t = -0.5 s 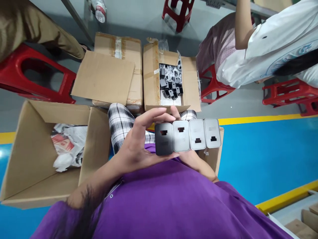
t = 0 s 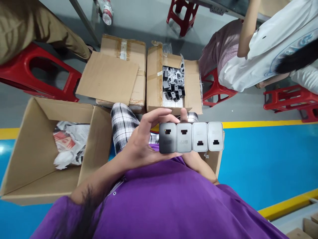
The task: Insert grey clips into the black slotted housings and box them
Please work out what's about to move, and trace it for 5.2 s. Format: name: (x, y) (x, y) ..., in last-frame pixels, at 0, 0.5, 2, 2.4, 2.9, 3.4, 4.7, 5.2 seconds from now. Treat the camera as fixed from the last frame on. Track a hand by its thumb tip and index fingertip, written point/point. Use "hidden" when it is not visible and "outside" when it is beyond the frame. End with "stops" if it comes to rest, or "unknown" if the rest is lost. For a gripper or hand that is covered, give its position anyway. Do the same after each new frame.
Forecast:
bunch of black slotted housings: (188, 137) (188, 138) (157, 128) (159, 122) (157, 116) (153, 106) (146, 108) (148, 113)
single black slotted housing: hidden hidden hidden (160, 130) (161, 126) (158, 115) (161, 124) (157, 125)
left hand: (180, 158)/(173, 113) (179, 158)/(173, 118) (158, 110)/(168, 115) (150, 105)/(167, 113) (140, 95)/(166, 102) (133, 91)/(160, 93) (117, 103)/(153, 103) (121, 95)/(156, 99)

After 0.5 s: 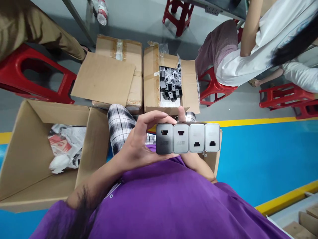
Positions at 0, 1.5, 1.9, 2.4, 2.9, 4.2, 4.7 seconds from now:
bunch of black slotted housings: (185, 138) (153, 129) (156, 123) (153, 117) (149, 107) (142, 109) (144, 114)
single black slotted housing: hidden hidden (157, 131) (157, 127) (155, 116) (157, 125) (153, 126)
left hand: (176, 158)/(168, 119) (155, 111)/(165, 116) (146, 106)/(164, 114) (135, 96)/(162, 103) (129, 92)/(156, 94) (111, 105)/(149, 104) (116, 97)/(152, 100)
right hand: (180, 110)/(164, 128) (153, 139)/(137, 110) (173, 128)/(171, 108) (177, 131)/(177, 125) (176, 132)/(175, 126) (170, 132)/(159, 129) (169, 136)/(163, 131)

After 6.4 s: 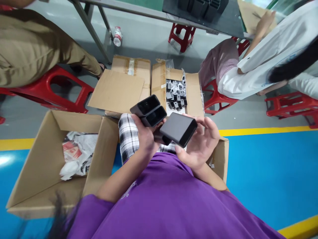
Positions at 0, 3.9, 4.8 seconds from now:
single black slotted housing: (178, 129) (195, 148) hidden
right hand: (176, 145)/(205, 118) (195, 146)/(195, 147) (201, 140)/(199, 141)

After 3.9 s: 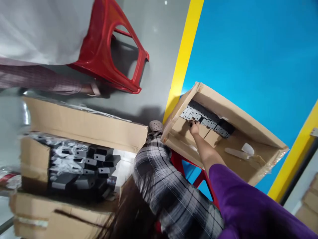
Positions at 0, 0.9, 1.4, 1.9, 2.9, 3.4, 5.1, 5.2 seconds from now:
bunch of black slotted housings: hidden hidden outside outside outside outside (52, 238) (52, 238)
right hand: (188, 122)/(191, 120) (184, 136)/(184, 134) unknown

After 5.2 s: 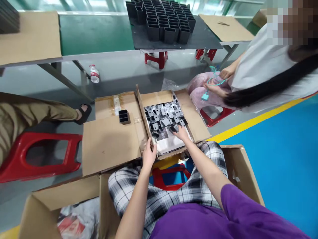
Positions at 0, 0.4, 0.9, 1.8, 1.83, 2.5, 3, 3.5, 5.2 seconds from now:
bunch of black slotted housings: hidden (175, 127) (170, 159) (180, 203) (181, 203) (181, 205) (181, 206) (185, 210) outside
left hand: (156, 145)/(151, 137) (158, 145)/(153, 138) (158, 158)/(167, 153) (178, 201)/(168, 180) (174, 200)/(169, 180) (166, 193)/(178, 185) (161, 192)/(178, 181) (170, 190)/(170, 177) unknown
right hand: (172, 134)/(172, 129) (170, 128)/(175, 127) (173, 173)/(169, 154) (181, 219)/(174, 198) (181, 217)/(174, 197) (197, 229)/(182, 205) (194, 209)/(178, 204) (193, 210)/(175, 210) outside/(173, 228)

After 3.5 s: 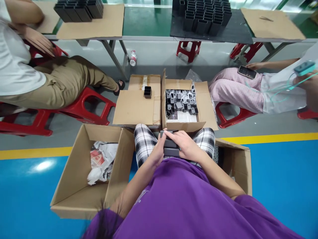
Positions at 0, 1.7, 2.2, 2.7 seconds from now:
bunch of black slotted housings: (170, 144) (186, 153) (186, 151) (185, 150)
left hand: (165, 132)/(168, 129) (186, 180)/(176, 127) (188, 178)/(176, 120) (188, 177)/(176, 119)
right hand: (176, 147)/(164, 131) (171, 133)/(160, 123) unknown

